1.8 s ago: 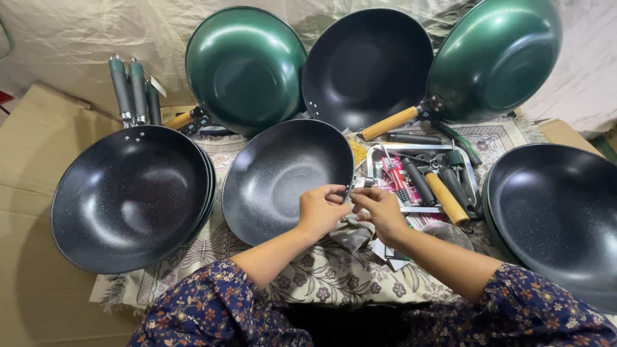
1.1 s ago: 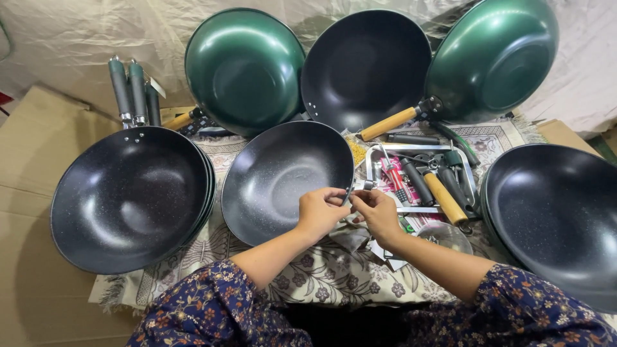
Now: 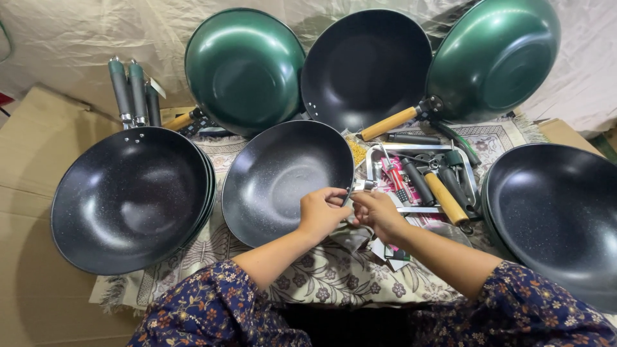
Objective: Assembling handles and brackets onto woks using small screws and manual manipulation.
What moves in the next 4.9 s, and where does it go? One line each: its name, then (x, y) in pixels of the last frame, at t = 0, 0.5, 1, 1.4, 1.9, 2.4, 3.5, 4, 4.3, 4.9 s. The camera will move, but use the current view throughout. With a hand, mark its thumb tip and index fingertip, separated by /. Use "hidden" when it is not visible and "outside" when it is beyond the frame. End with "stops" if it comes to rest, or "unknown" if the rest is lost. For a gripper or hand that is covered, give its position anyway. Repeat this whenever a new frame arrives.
shiny metal handle bracket: (363, 186) (363, 188) (364, 190) (365, 191) (365, 191) (367, 197) (370, 208) stops
left hand: (347, 212)/(344, 194) (344, 214)/(341, 184) (347, 216)/(345, 186) (349, 216)/(342, 188) (348, 215)/(344, 189) (351, 221)/(350, 194) (426, 247)/(425, 247) (431, 240)/(428, 245) (431, 240)/(428, 247) (427, 238)/(427, 242)
right hand: (348, 198)/(350, 201) (355, 194)/(357, 192) (350, 196)/(349, 198) (355, 199)/(356, 201) (353, 201)/(354, 200) (354, 208)/(350, 212) (435, 241)/(433, 242) (434, 241)/(439, 244) (436, 240)/(439, 243) (430, 241)/(436, 243)

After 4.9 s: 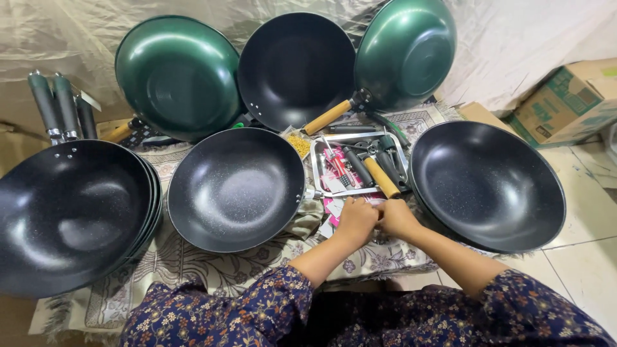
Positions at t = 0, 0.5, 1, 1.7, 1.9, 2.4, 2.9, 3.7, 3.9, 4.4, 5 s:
small silver screw: hidden (365, 218) (365, 216) (365, 198) (338, 177) (299, 183) stops
left hand: (371, 217)/(371, 221) (369, 220)/(370, 214) (369, 216)/(370, 213) (365, 203)/(365, 199) (334, 180)/(335, 173) (296, 184)/(293, 181) (297, 184)/(293, 183) (296, 183)/(293, 185) (296, 186)/(294, 186) (293, 190)/(295, 186) (290, 186)/(290, 179)
right hand: (374, 221)/(379, 221) (369, 215)/(373, 216) (371, 211)/(372, 212) (381, 227)/(381, 231) (382, 227)/(380, 228) (345, 199)/(348, 197) (307, 189)/(305, 187) (303, 187)/(302, 186) (304, 187)/(302, 187) (305, 187)/(305, 188) (308, 184)/(306, 184)

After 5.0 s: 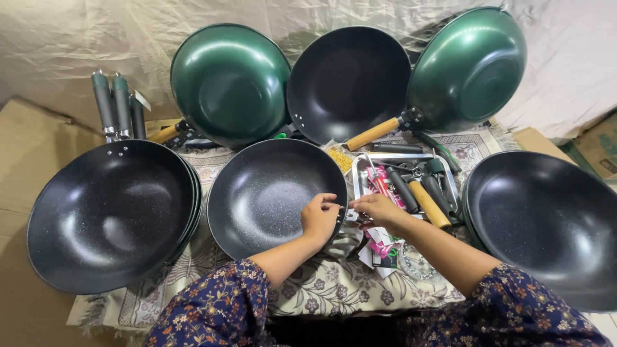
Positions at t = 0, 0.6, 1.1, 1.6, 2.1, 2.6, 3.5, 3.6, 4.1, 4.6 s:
left hand: (335, 206)/(335, 199) (352, 207)/(355, 196) (419, 257)/(416, 254) (423, 261)/(416, 260) (422, 264)/(417, 261) (422, 263)/(420, 257) (332, 213)/(335, 197) (334, 215)/(338, 198) (343, 224)/(342, 193) (340, 229)/(340, 191)
right hand: (353, 206)/(350, 205) (386, 213)/(381, 205) (419, 251)/(425, 250) (424, 255)/(426, 254) (424, 258)/(428, 257) (422, 255)/(427, 254) (357, 196)/(355, 197) (353, 195)/(351, 195) (350, 195)/(354, 199) (353, 196)/(354, 200)

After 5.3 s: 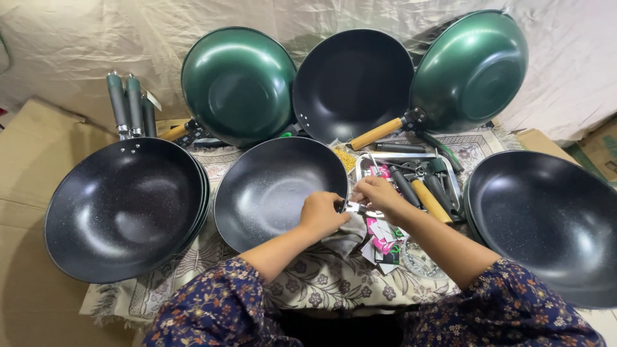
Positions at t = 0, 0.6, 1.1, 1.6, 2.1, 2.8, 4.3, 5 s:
black speckled wok without a handle: (281, 198) (279, 186) stops
shiny metal handle bracket: (355, 207) (343, 178) (343, 177) (342, 176) (344, 178) stops
left hand: (347, 214)/(341, 204) (329, 190)/(331, 176) stops
right hand: (354, 189)/(352, 193) (347, 180)/(349, 177) (341, 184)/(347, 177) (339, 180)/(348, 183) (343, 181)/(344, 174) stops

